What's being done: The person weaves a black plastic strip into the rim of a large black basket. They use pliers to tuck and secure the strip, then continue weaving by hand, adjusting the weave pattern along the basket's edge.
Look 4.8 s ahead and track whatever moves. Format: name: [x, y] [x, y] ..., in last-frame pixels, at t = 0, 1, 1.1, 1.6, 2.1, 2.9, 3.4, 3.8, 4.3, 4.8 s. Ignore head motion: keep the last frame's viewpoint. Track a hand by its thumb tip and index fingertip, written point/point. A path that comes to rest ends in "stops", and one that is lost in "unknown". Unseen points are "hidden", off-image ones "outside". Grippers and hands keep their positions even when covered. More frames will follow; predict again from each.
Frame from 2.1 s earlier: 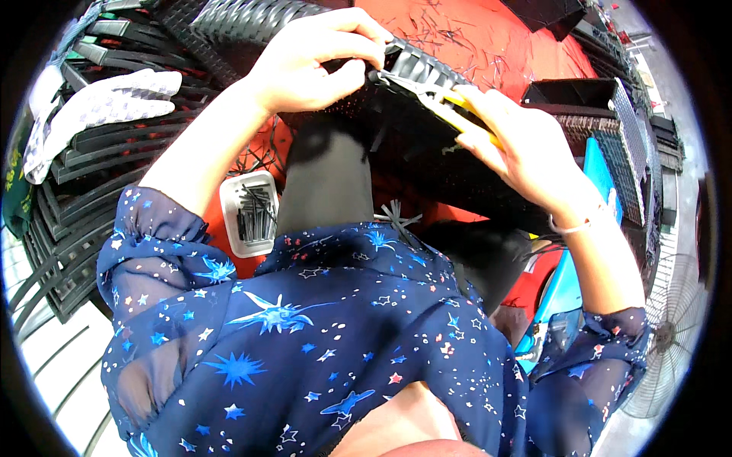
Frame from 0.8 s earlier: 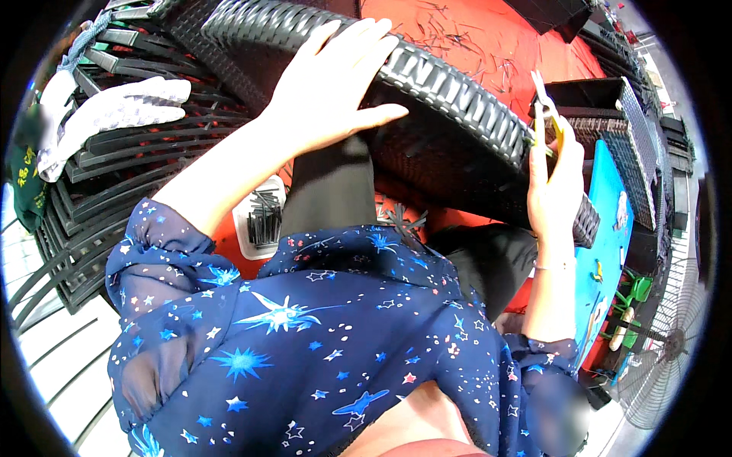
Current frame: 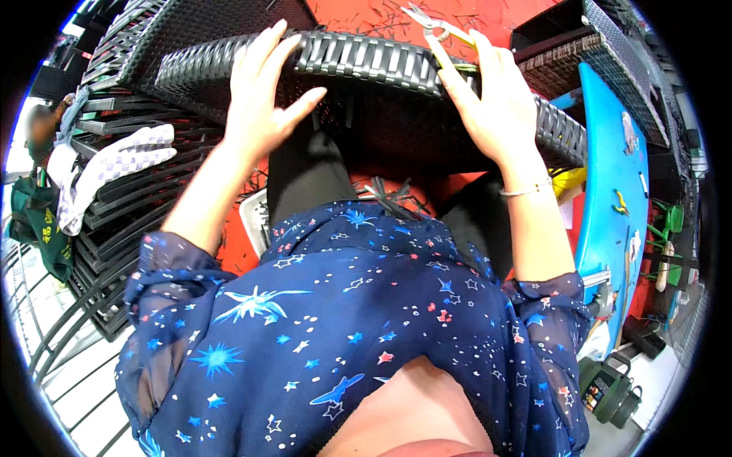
large black woven basket: [377, 109] [349, 94] [348, 95] [350, 88] [367, 90] [336, 74] [333, 83] [333, 89] [332, 85] [328, 79]
yellow-handled pliers: [444, 30] [437, 17] [440, 18] [465, 13] [487, 24] outside outside outside outside outside
black plastic strip: hidden [308, 74] [303, 72] [318, 71] [332, 83] [360, 107] [349, 67] [372, 75] [348, 82] [352, 78]
left hand: [320, 89]/[296, 38] [304, 74]/[312, 98] [297, 74]/[309, 104] [322, 78]/[322, 114] [335, 100]/[336, 116] [389, 84]/[373, 116] [396, 93]/[389, 116] [437, 130]/[407, 140] [386, 133]/[367, 138] [364, 85]/[360, 90]
right hand: [441, 75]/[475, 37] [440, 55]/[469, 21] [441, 56]/[471, 22] [466, 46]/[493, 19] [487, 56]/[515, 32] [434, 37]/[470, 4] [423, 14]/outside [423, 10]/outside [393, 19]/outside [368, 8]/outside

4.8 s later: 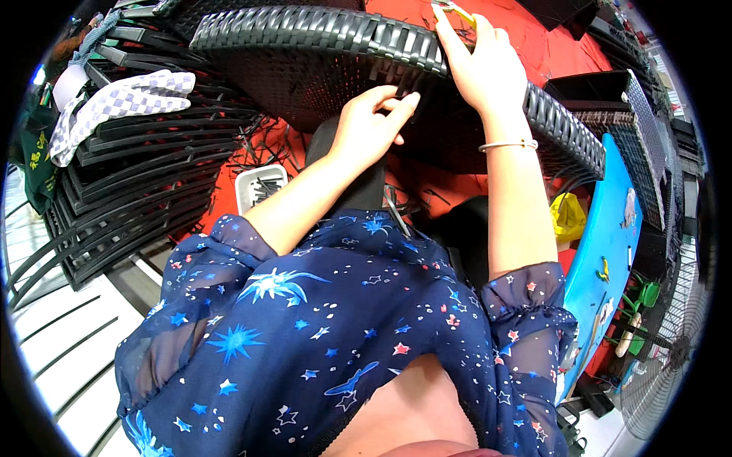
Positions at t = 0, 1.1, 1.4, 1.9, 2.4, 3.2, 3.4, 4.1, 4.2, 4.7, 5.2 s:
large black woven basket: [377, 80] [382, 80] [385, 79] [387, 81] [372, 73] [411, 92] [427, 108] [445, 110] [410, 94] [398, 96] [384, 83]
yellow-handled pliers: [455, 11] [463, 20] [463, 13] [464, 16] [457, 14] [515, 58] [538, 83] [623, 240] [604, 273] hidden hidden
black plastic strip: [404, 88] [404, 87] [405, 93] [413, 95] [422, 88] hidden hidden hidden hidden hidden hidden
left hand: [413, 98]/[405, 100] [407, 102]/[410, 113] [416, 124]/[416, 121] [421, 112]/[407, 99] [423, 102]/[415, 105] [416, 108]/[414, 113] [378, 88]/[379, 90] [362, 60]/[363, 62] [368, 64]/[367, 68] [365, 81]/[362, 88] [390, 126]/[382, 132]
right hand: [441, 30]/[480, 18] [450, 39]/[487, 30] [446, 32]/[484, 22] [446, 25]/[476, 24] [440, 29]/[477, 20] [503, 67]/[518, 64] [528, 94]/[538, 93] [610, 229]/[617, 223] [601, 270]/[609, 271] [581, 292]/[591, 305] [478, 163]/[484, 82]

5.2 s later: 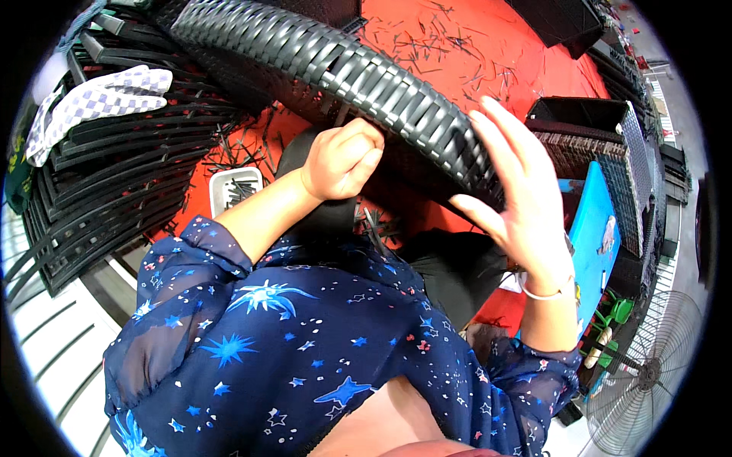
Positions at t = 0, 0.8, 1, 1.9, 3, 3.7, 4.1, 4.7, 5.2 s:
large black woven basket: [377, 109] [340, 200] [346, 199] [343, 181] [423, 123] [415, 98] [418, 89] [413, 82] [425, 107]
black plastic strip: hidden hidden hidden hidden [413, 137] hidden hidden hidden [426, 101]
left hand: [379, 152]/[370, 157] [326, 282]/[320, 278] [325, 288]/[319, 284] [342, 256]/[335, 254] [406, 156]/[406, 145] [459, 166]/[455, 161] [491, 123]/[499, 121] [481, 107]/[487, 106] [421, 89]/[425, 84]
right hand: [464, 198]/[481, 120] [468, 305]/[492, 209] [465, 298]/[497, 211] [485, 278]/[501, 184] [494, 194]/[521, 130] [494, 178]/[529, 119] [486, 125]/[526, 76] [482, 108]/[519, 65] [477, 106]/[521, 64]

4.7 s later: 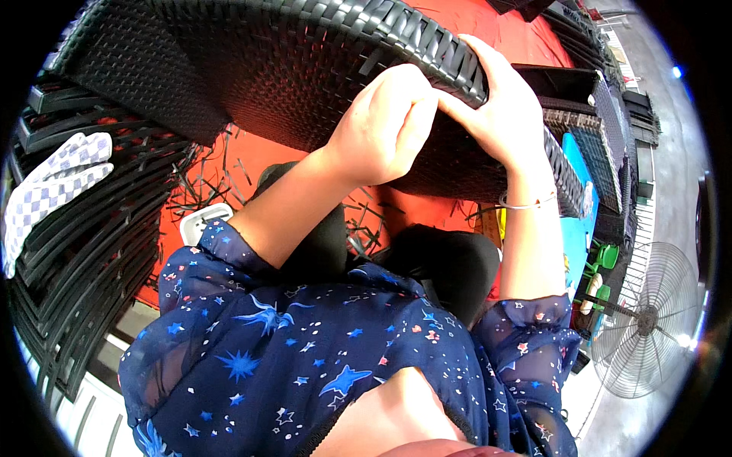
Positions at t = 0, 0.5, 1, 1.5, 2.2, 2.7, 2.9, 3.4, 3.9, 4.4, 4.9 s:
large black woven basket: [349, 80] [366, 104] [371, 111] [370, 104] [356, 63] [352, 72] [333, 98] [285, 217] [289, 221] [275, 227] [250, 212]
black plastic strip: hidden [366, 98] [367, 113] [369, 99] [405, 76] [385, 74] hidden hidden hidden hidden hidden
left hand: [426, 99]/[433, 97] [358, 86]/[363, 78] [370, 55]/[376, 74] [379, 76]/[359, 96] [398, 70]/[401, 79] [371, 90]/[377, 101] [337, 149]/[345, 166] [278, 320]/[284, 320] [288, 350]/[295, 350] [285, 342]/[292, 341] [295, 311]/[301, 310]
right hand: [429, 93]/[466, 38] [423, 93]/[468, 37] [421, 93]/[466, 39] [425, 101]/[467, 44] [435, 101]/[476, 48] [429, 113]/[472, 55] [415, 166]/[462, 93] [434, 303]/[441, 203] [449, 322]/[451, 203] [442, 270]/[372, 181] [427, 276]/[365, 175]

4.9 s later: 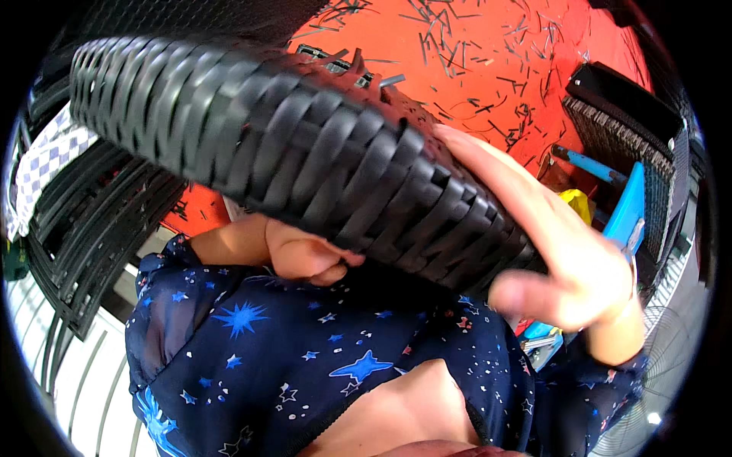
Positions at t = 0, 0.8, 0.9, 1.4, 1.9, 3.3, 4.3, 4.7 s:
large black woven basket: [309, 154] [392, 49] [390, 40] [398, 26] [437, 45] [441, 50] [455, 40] [457, 35]
black plastic strip: hidden hidden hidden hidden hidden [459, 50] [447, 92] [496, 120]
left hand: [333, 262]/[340, 263] [437, 134]/[431, 136] [442, 119]/[439, 123] [449, 93]/[444, 97] [440, 58]/[439, 67] [442, 85]/[440, 71] [449, 71]/[481, 49] [478, 90]/[500, 82]
right hand: [485, 282]/[451, 149] [473, 124]/[496, 44] [476, 111]/[499, 33] [485, 101]/[518, 27] [487, 75]/[521, 11] [489, 49]/outside [495, 55]/[541, 3] [496, 62]/[538, 5]

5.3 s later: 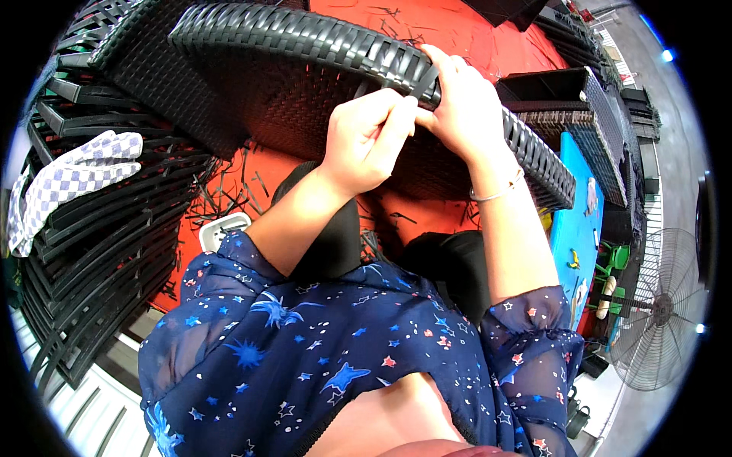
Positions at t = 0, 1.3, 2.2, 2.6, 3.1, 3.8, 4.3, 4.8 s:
large black woven basket: [360, 91] [372, 118] [367, 94] [364, 90] [360, 102] [342, 145] [353, 124] [370, 131]
black plastic strip: [421, 86] [374, 105] [349, 156] [369, 133] [398, 100] hidden hidden [367, 126]
left hand: [409, 104]/[408, 128] [378, 123]/[374, 112] [374, 135]/[402, 116] [396, 137]/[403, 127] [403, 125]/[401, 131] [363, 216]/[353, 213] [374, 184]/[366, 180] [372, 148]/[366, 138]
right hand: [402, 107]/[429, 48] [390, 116]/[401, 43] [406, 112]/[418, 41] [407, 120]/[425, 46] [406, 118]/[430, 52] [425, 196]/[432, 130] [424, 159]/[429, 100] [421, 128]/[427, 75]

